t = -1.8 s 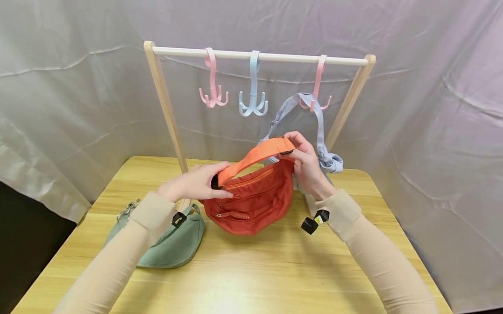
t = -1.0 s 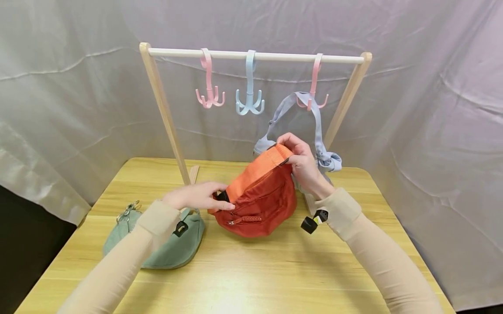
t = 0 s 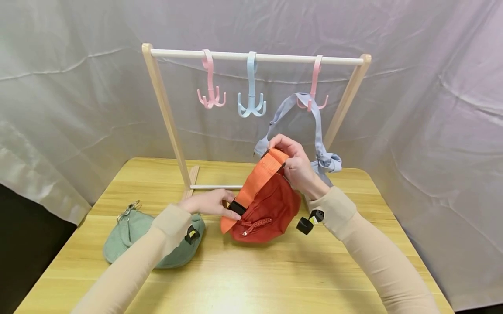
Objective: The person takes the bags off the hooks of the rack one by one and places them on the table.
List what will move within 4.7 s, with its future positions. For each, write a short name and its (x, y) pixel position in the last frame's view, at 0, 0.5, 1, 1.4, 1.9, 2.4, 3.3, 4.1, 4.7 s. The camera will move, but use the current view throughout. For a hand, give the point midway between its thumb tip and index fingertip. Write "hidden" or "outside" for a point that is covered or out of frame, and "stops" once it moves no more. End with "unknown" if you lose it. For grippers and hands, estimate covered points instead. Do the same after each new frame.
red-orange waist bag: (265, 206) (262, 206) (256, 195) (249, 194) (244, 195) (242, 214) (245, 235) (243, 232) (247, 228)
left hand: (239, 217) (241, 215) (236, 200) (229, 195) (224, 190) (226, 201) (229, 217) (224, 213) (231, 225)
right hand: (276, 159) (276, 160) (282, 163) (287, 173) (283, 189) (270, 204) (272, 210) (268, 213) (261, 225)

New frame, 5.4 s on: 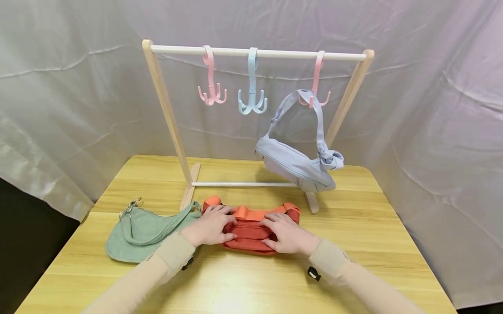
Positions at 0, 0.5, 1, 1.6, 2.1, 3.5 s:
left hand: (238, 232) (239, 239) (240, 241) (241, 225) (249, 192) (286, 139)
right hand: (262, 233) (266, 240) (267, 241) (267, 230) (282, 195) (312, 109)

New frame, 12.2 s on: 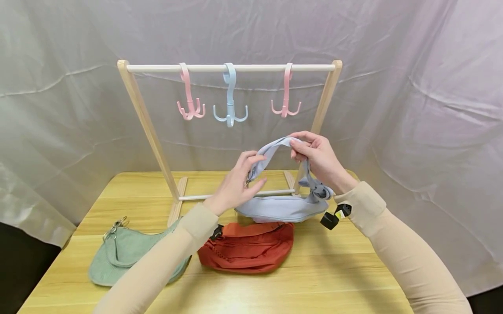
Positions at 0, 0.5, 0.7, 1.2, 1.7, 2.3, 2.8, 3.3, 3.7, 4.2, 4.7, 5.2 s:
light blue shoulder bag: (281, 208) (283, 209) (284, 210) (286, 210) (289, 212) (292, 214) (290, 201) (288, 200) (288, 198) (285, 195) (283, 196) (283, 202)
left hand: (268, 169) (267, 205) (266, 211) (260, 207) (260, 205) (264, 201) (268, 188) (265, 184) (262, 179) (260, 173) (260, 167) (262, 171)
right hand: (290, 140) (294, 141) (295, 140) (300, 140) (307, 148) (306, 168) (307, 175) (303, 179) (307, 183) (309, 186) (313, 182) (317, 180)

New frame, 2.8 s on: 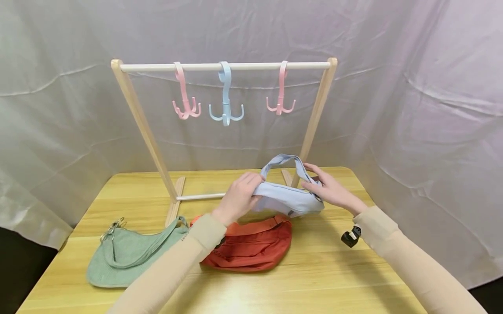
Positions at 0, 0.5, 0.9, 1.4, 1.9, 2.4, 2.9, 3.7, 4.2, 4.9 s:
light blue shoulder bag: (288, 199) (286, 199) (285, 196) (282, 193) (280, 195) (280, 200) (282, 202) (284, 201) (288, 199) (310, 212)
left hand: (265, 187) (262, 183) (259, 178) (256, 172) (257, 166) (259, 170) (258, 178) (259, 184) (259, 178) (275, 188)
right hand: (304, 173) (300, 178) (304, 181) (306, 184) (310, 180) (314, 178) (317, 177) (321, 173) (321, 173) (329, 181)

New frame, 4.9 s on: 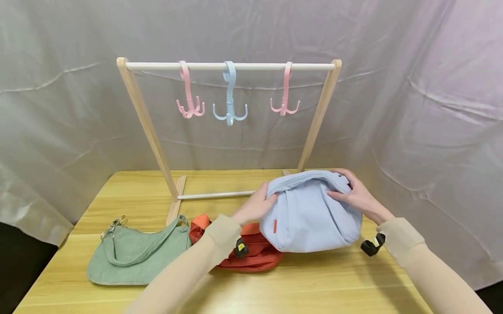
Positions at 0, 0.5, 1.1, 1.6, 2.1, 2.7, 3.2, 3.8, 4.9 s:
light blue shoulder bag: (311, 213) (322, 225) (326, 235) (324, 236) (323, 237) (324, 236) (330, 236) (332, 239) (327, 253)
left hand: (277, 188) (289, 200) (290, 210) (279, 229) (274, 249) (262, 261) (250, 258) (243, 260) (240, 263)
right hand: (331, 182) (336, 194) (339, 203) (330, 198) (300, 203) (299, 208) (312, 204) (310, 208) (307, 217)

